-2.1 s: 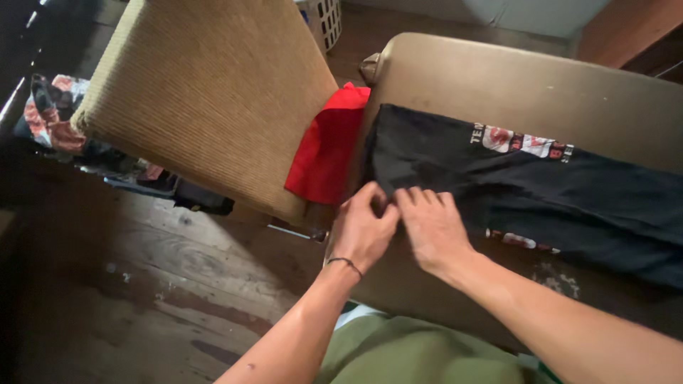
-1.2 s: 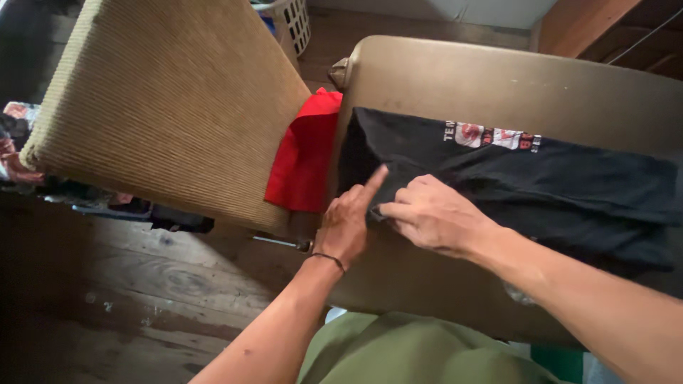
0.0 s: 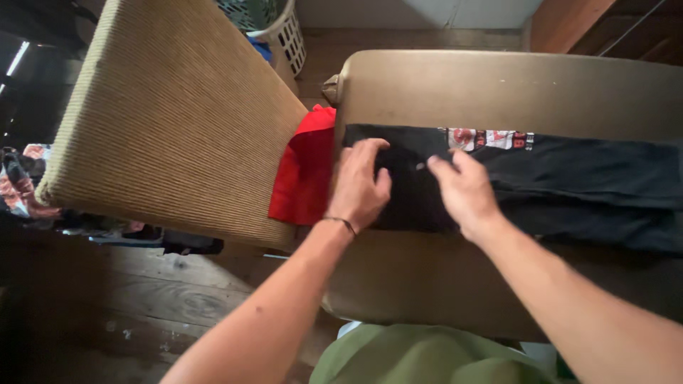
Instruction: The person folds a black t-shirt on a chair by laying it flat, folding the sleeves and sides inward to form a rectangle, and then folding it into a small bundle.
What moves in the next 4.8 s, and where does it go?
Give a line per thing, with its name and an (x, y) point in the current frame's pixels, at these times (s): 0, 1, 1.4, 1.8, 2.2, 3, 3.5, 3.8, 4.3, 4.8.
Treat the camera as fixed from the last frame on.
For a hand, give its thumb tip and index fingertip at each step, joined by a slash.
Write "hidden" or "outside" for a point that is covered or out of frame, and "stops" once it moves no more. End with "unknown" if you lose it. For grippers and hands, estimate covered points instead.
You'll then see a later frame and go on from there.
black printed t-shirt: (507, 183) (523, 177) (526, 178) (510, 181) (522, 189) (501, 188) (592, 180) (569, 188) (467, 168) (448, 182)
left hand: (385, 172)/(386, 142) (361, 137)/(353, 129) (350, 132)/(344, 131) (424, 171)/(406, 135) (419, 180)/(392, 141) (538, 218)/(515, 179) (582, 208)/(552, 173) (542, 163)/(525, 157) (408, 154)/(421, 169) (389, 169)/(389, 160)
right hand: (433, 160)/(430, 159) (463, 147)/(474, 138) (467, 146)/(479, 139) (433, 181)/(448, 146) (434, 189)/(451, 148) (632, 187)/(620, 187) outside (602, 139)/(629, 89) (404, 193)/(409, 139) (471, 203)/(485, 166)

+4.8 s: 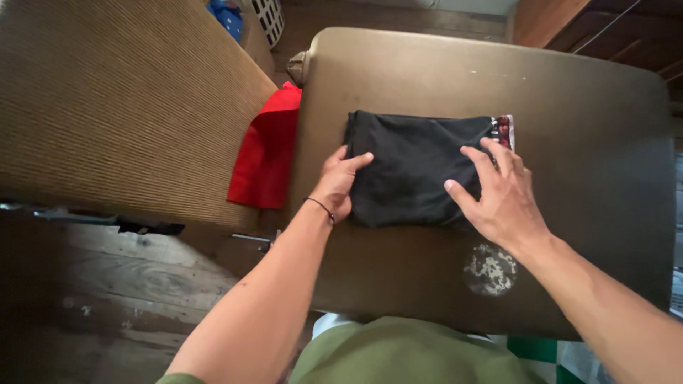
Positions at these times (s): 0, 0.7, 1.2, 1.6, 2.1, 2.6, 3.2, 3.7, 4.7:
black printed t-shirt: (429, 169) (434, 156) (439, 169) (476, 158) (490, 159) (481, 163) (471, 163) (472, 163) (482, 161)
left hand: (369, 154)/(370, 144) (415, 163)/(389, 119) (423, 168)/(405, 123) (482, 247)/(463, 254) (450, 228)/(436, 234) (440, 233)/(429, 234) (434, 235)/(430, 240) (436, 240)/(428, 245) (457, 144)/(427, 86)
right hand: (450, 190)/(466, 153) (440, 166)/(466, 122) (515, 143)/(515, 135) (547, 202)/(543, 205) (545, 212)/(550, 215) (488, 163)/(483, 146) (414, 96)/(415, 82) (402, 100)/(404, 84) (490, 137)/(516, 91)

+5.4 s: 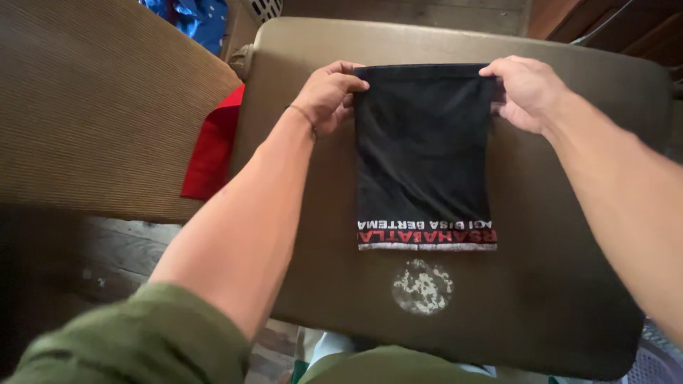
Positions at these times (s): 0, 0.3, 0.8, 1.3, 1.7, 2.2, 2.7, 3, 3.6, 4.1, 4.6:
black printed t-shirt: (425, 158) (421, 148) (423, 141) (422, 144) (427, 155) (444, 104) (435, 116) (425, 122) (427, 113) (394, 176) (211, 283)
left hand: (365, 86)/(363, 74) (365, 78)/(359, 69) (385, 125)/(376, 96) (338, 163)/(361, 140) (349, 210)/(377, 173) (367, 89)/(382, 106) (389, 130)/(378, 133) (384, 124)/(382, 132) (380, 84)/(363, 93) (345, 137)/(363, 156) (145, 286)/(179, 279)
right hand: (485, 70)/(485, 70) (476, 68)/(478, 65) (459, 123)/(484, 91) (486, 172)/(472, 150) (489, 236)/(451, 184) (520, 95)/(498, 98) (503, 96)/(492, 114) (470, 99)/(485, 126) (477, 87)/(498, 110) (438, 145)/(429, 157) (207, 276)/(207, 280)

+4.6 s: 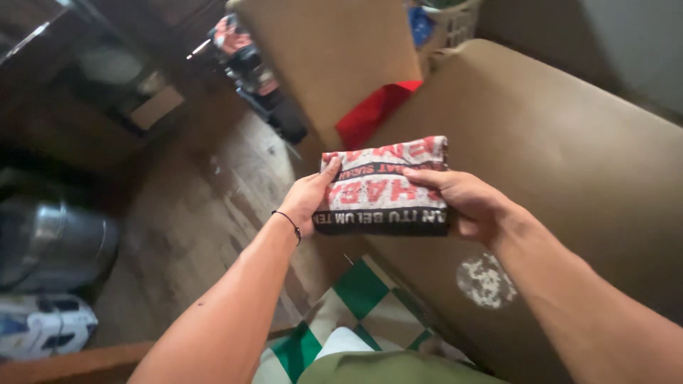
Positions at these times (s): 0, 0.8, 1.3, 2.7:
black printed t-shirt: (382, 189) (196, 251) (167, 211) (251, 97)
left hand: (334, 163)/(346, 176) (152, 233)/(188, 233) (89, 192)/(141, 182) (227, 110)/(235, 100)
right hand: (410, 175)/(394, 181) (182, 269)/(200, 223) (184, 194)/(184, 200) (254, 111)/(263, 109)

